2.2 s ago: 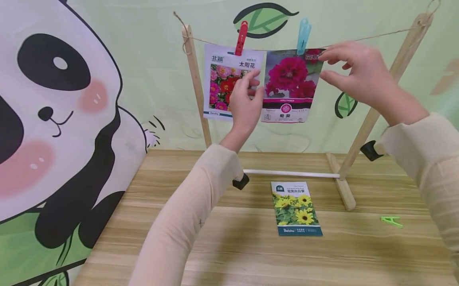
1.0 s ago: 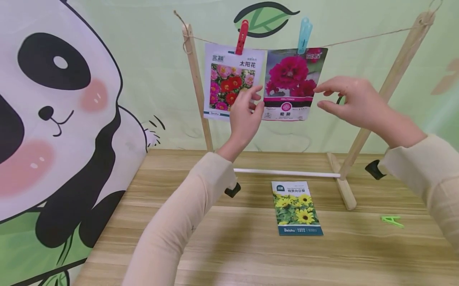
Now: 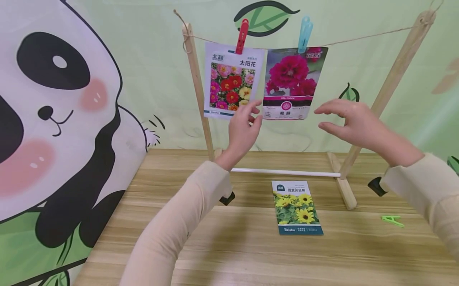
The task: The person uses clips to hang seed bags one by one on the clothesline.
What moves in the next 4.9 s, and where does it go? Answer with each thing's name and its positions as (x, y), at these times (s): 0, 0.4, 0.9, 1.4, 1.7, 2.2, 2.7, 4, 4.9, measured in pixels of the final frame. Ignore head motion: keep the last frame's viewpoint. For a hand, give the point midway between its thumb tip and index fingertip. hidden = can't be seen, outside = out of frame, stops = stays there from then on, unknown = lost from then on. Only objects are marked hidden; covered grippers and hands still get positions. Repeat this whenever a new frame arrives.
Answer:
left hand: (256, 112) (256, 116) (256, 123) (256, 127) (256, 130) (257, 135) (257, 140) (262, 158) (265, 168)
right hand: (308, 122) (309, 125) (310, 134) (309, 140) (310, 143) (311, 147) (311, 152) (317, 162) (320, 169)

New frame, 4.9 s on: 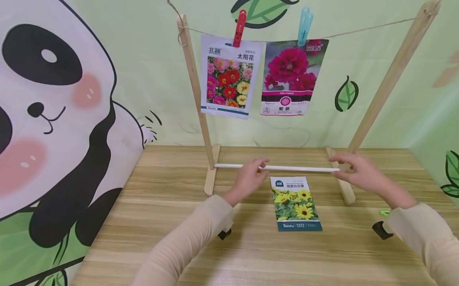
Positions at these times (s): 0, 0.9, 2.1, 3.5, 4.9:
left hand: (264, 164) (266, 172) (268, 180) (270, 187) (268, 183)
right hand: (319, 165) (323, 171) (329, 179) (335, 190) (351, 197)

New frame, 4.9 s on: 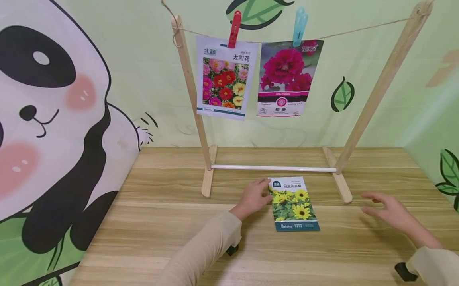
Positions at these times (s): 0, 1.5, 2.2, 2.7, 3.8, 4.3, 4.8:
right hand: (348, 196) (360, 205) (361, 209) (362, 208) (369, 208) stops

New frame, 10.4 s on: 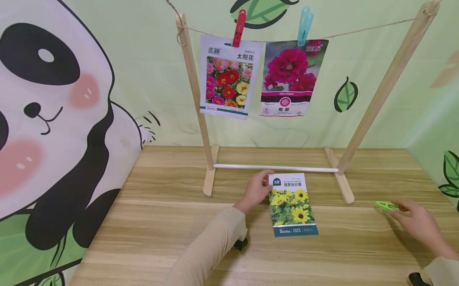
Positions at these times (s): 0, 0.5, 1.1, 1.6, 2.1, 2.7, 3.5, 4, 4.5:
yellow sunflower seed packet: (292, 204) (292, 204) (293, 201) (293, 200) (294, 200) (294, 199) (295, 196) (295, 193) (295, 192)
green plastic clothespin: (387, 206) (387, 205) (385, 203) (385, 202) (384, 201) (383, 200) (382, 199) (380, 196) (379, 195)
left hand: (267, 177) (267, 175) (270, 172) (270, 171) (271, 171) (272, 169) (272, 168) stops
right hand: (375, 202) (374, 200) (373, 198) (373, 197) (372, 197) (370, 195) (369, 194) (366, 193) (366, 190)

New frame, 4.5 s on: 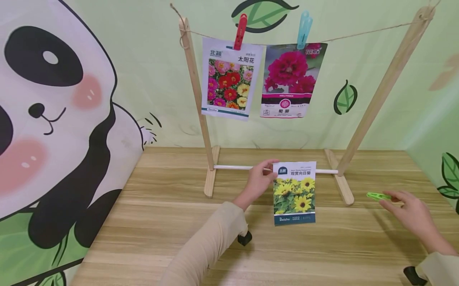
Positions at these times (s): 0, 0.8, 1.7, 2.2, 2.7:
yellow sunflower seed packet: (295, 193) (295, 189) (296, 186) (298, 183) (298, 181)
green plastic clothespin: (379, 196) (377, 194) (375, 191) (373, 186) (372, 182)
left hand: (273, 165) (273, 162) (274, 159) (275, 156) (274, 155)
right hand: (366, 191) (366, 190) (363, 186) (361, 181) (360, 178)

